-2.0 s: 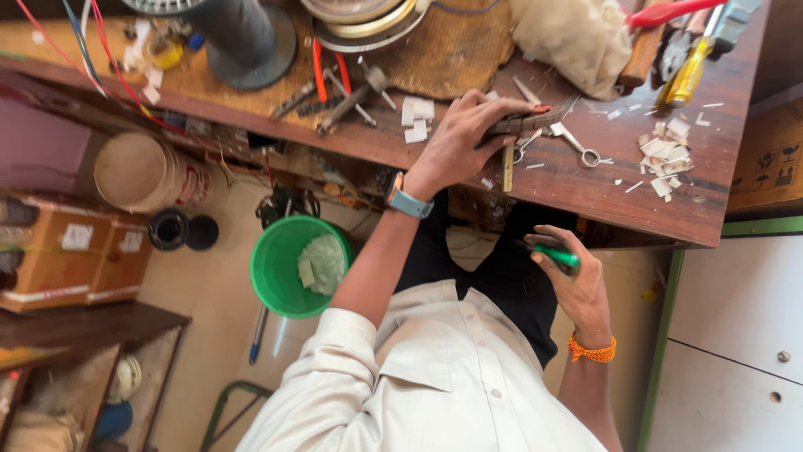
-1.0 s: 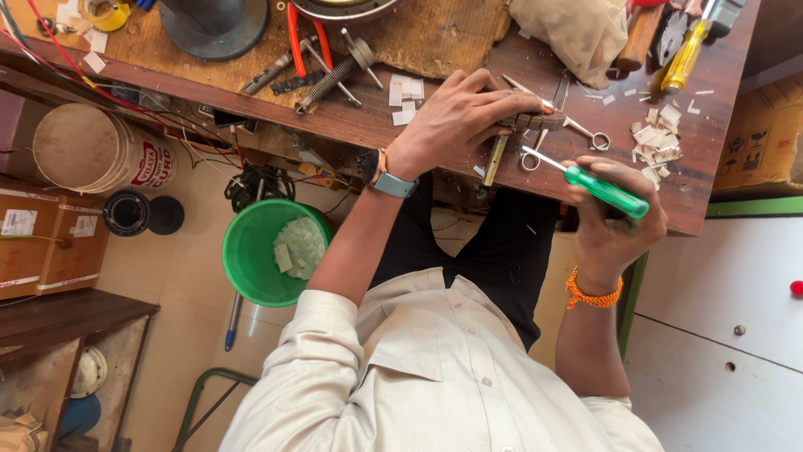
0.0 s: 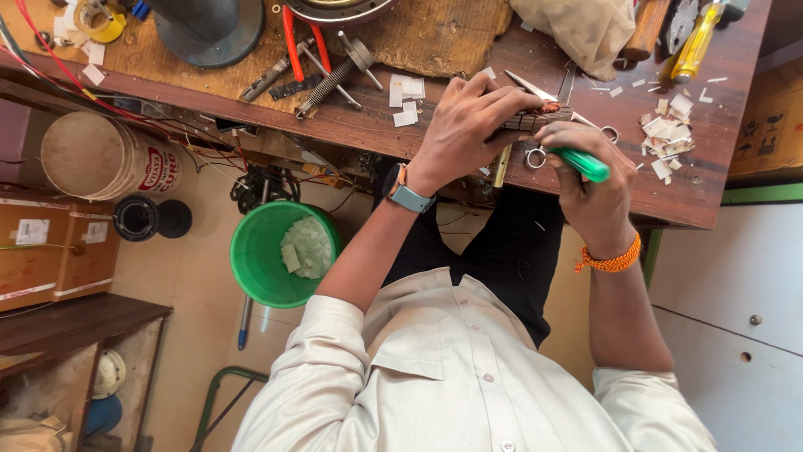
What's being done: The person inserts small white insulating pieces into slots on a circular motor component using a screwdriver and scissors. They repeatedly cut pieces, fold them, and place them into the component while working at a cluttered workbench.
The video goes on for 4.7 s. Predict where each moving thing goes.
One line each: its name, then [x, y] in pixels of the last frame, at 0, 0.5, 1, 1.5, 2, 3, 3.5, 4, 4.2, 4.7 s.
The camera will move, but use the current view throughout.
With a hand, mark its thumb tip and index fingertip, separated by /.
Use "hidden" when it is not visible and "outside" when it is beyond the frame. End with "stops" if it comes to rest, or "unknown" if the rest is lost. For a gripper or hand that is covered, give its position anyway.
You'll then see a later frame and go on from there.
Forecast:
circular motor stator with copper windings and shaft: [533, 119] [529, 115] [531, 117] [534, 117] [533, 115] [516, 126] [529, 134] [521, 122] [518, 97] [525, 78]
green-handled screwdriver: [575, 159] [601, 164] [606, 155] [592, 153] [554, 178] [531, 45] stops
left hand: [527, 139]/[544, 97] [518, 137]/[532, 93] [515, 134]/[536, 92] [520, 137]/[551, 93] [516, 128]/[544, 93] [502, 143]/[512, 111] [500, 154]/[519, 116] [496, 144]/[508, 112] [509, 107]/[520, 76] [508, 105]/[529, 55]
right hand: [542, 147]/[548, 138] [580, 158]/[600, 148] [586, 150]/[605, 142] [573, 143]/[590, 138] [533, 154]/[547, 151] [527, 147]/[540, 93] [532, 156]/[534, 102] [568, 131]/[590, 85] [684, 119]/[695, 103] [630, 115]/[647, 92]

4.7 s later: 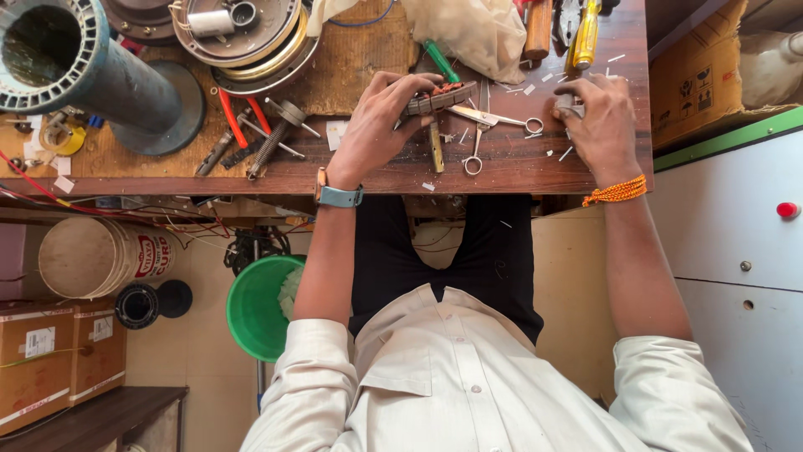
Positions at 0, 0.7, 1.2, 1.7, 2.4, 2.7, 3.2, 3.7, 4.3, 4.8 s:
metal scissors: [486, 119] [486, 119] [486, 119] [486, 119] [486, 119] [486, 119] [509, 152] [566, 199] [541, 208] [586, 217]
small white insulating piece: hidden [464, 224] [458, 232] [446, 244] [440, 230] [441, 238] [385, 238] [411, 242] [487, 236] [520, 239]
left hand: [434, 125]/[437, 80] [458, 232]/[463, 205] [460, 238]/[456, 228] [455, 248]/[451, 238] [437, 232]/[440, 230] [441, 235]/[448, 234] [395, 239]/[395, 238] [411, 224]/[413, 220] [481, 240]/[492, 223] [515, 242]/[522, 229]
right hand: [550, 107]/[558, 84] [468, 219]/[471, 174] [480, 230]/[470, 223] [457, 252]/[459, 249] [523, 173]/[531, 165] [487, 159]/[534, 115] [519, 201]/[548, 164] [507, 221]/[519, 191] [487, 239]/[484, 213] [523, 225]/[524, 208]

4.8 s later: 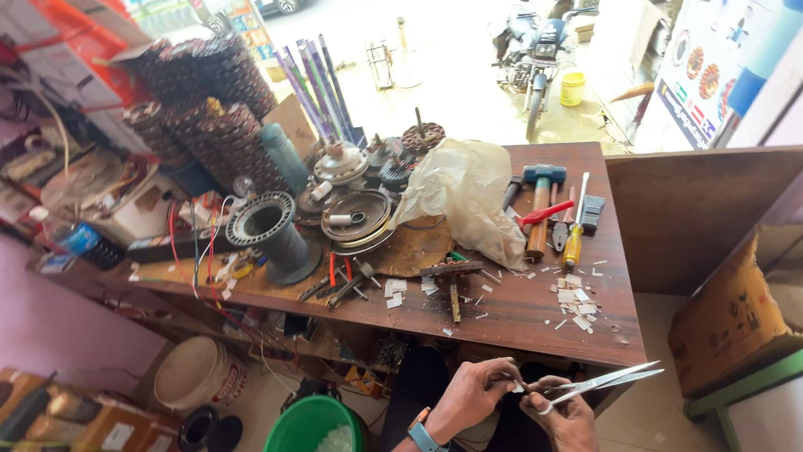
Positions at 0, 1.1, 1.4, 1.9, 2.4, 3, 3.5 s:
metal scissors: [587, 385] [518, 353] [529, 342] [481, 361] [483, 354] stops
small white insulating piece: [517, 387] [481, 346] [472, 335] [469, 321] stops
left hand: [513, 389]/[519, 377] [470, 373]/[474, 363] [468, 340]/[467, 332] [466, 313]/[469, 311] [466, 318]/[468, 316] [470, 319]/[472, 314] [466, 314]/[470, 309]
right hand: [531, 385]/[535, 372] [475, 371]/[483, 358] [488, 368]/[493, 354] [475, 421]/[466, 395] [476, 428]/[470, 402] [478, 427]/[471, 396] [481, 425]/[476, 402]

